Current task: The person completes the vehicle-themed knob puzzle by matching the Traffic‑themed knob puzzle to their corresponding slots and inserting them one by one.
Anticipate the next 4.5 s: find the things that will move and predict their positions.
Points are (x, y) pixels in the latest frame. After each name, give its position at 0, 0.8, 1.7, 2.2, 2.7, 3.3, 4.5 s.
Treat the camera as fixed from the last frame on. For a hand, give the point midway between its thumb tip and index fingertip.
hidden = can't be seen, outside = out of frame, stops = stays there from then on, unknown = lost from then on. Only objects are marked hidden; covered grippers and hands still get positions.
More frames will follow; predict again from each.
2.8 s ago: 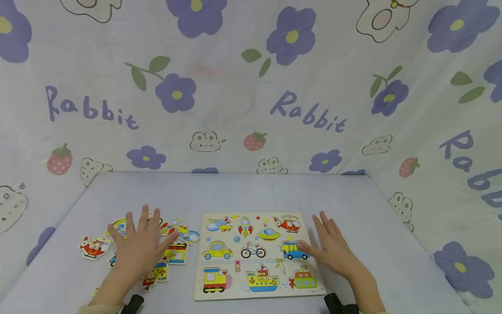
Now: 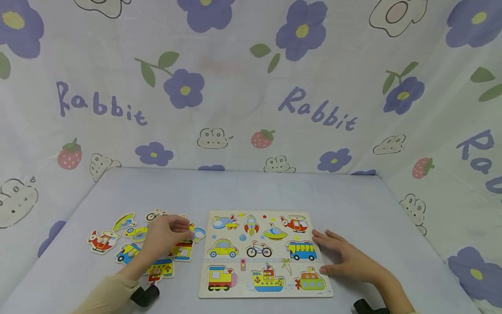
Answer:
blue and yellow airplane puzzle piece: (195, 232) (196, 232) (213, 221) (220, 223) (224, 228) (225, 226) (226, 224)
left hand: (202, 223) (204, 222) (217, 212) (226, 213) (231, 218) (234, 214) (235, 210)

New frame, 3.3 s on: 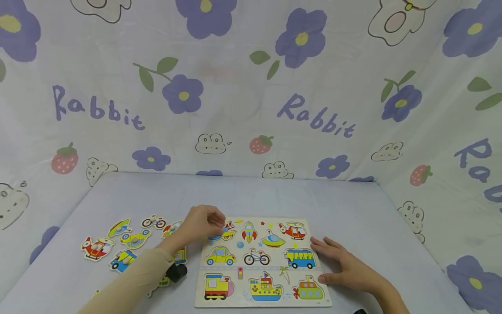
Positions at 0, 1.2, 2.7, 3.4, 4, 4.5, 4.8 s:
red-finned rocket puzzle piece: (171, 229) (171, 229) (171, 229) (173, 229) (173, 230) (175, 230) (182, 226)
left hand: (231, 219) (233, 215) (186, 218) (186, 222) (186, 222) (187, 221) (194, 218)

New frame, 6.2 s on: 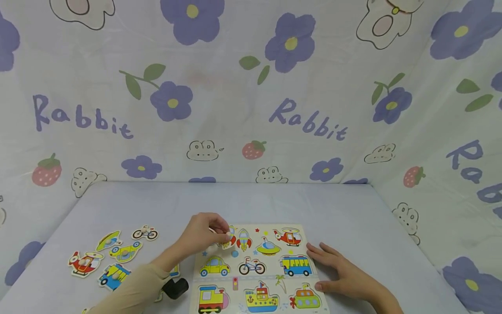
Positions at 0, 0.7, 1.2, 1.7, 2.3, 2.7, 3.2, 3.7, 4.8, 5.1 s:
red-finned rocket puzzle piece: (228, 237) (242, 241) stops
left hand: (236, 228) (246, 231) (250, 230) (249, 231) (249, 231) (249, 231) (249, 231) (249, 229) (122, 227) (122, 232)

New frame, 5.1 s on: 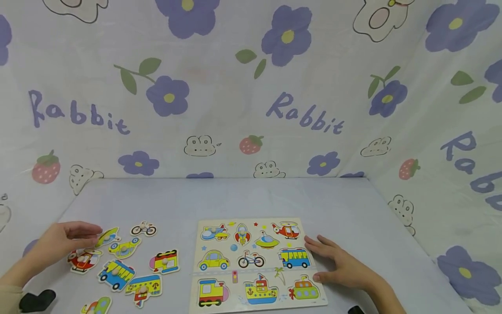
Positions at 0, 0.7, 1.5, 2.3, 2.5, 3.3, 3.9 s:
yellow and blue UFO puzzle piece: (108, 236) (112, 236) (112, 234) (134, 226) (148, 226) (216, 225) (251, 231)
left hand: (120, 228) (129, 228) (128, 229) (151, 219) (162, 220) (222, 218) (254, 222)

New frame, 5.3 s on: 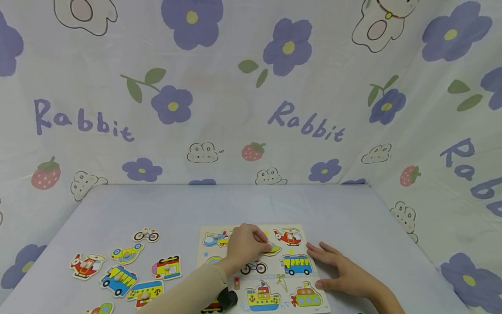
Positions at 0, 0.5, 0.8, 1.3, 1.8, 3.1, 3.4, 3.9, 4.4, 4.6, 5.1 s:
left hand: (272, 236) (273, 237) (272, 237) (272, 236) (273, 237) (158, 237) (114, 245) (106, 255) stops

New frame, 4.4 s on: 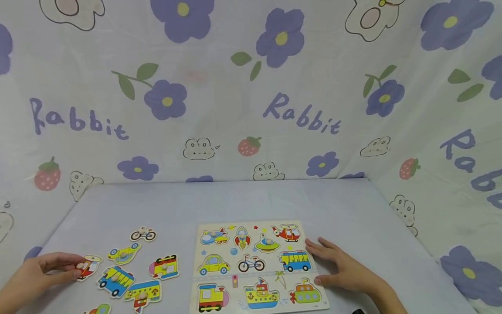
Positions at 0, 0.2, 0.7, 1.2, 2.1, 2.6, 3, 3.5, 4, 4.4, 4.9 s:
red helicopter puzzle piece: (87, 267) (87, 267) (87, 268) (85, 267) (110, 250) (136, 244) (148, 242) (172, 237) (208, 235) (229, 236) (251, 233)
left hand: (104, 256) (104, 256) (103, 256) (103, 254) (126, 240) (148, 234) (160, 232) (182, 228) (214, 226) (234, 226) (254, 223)

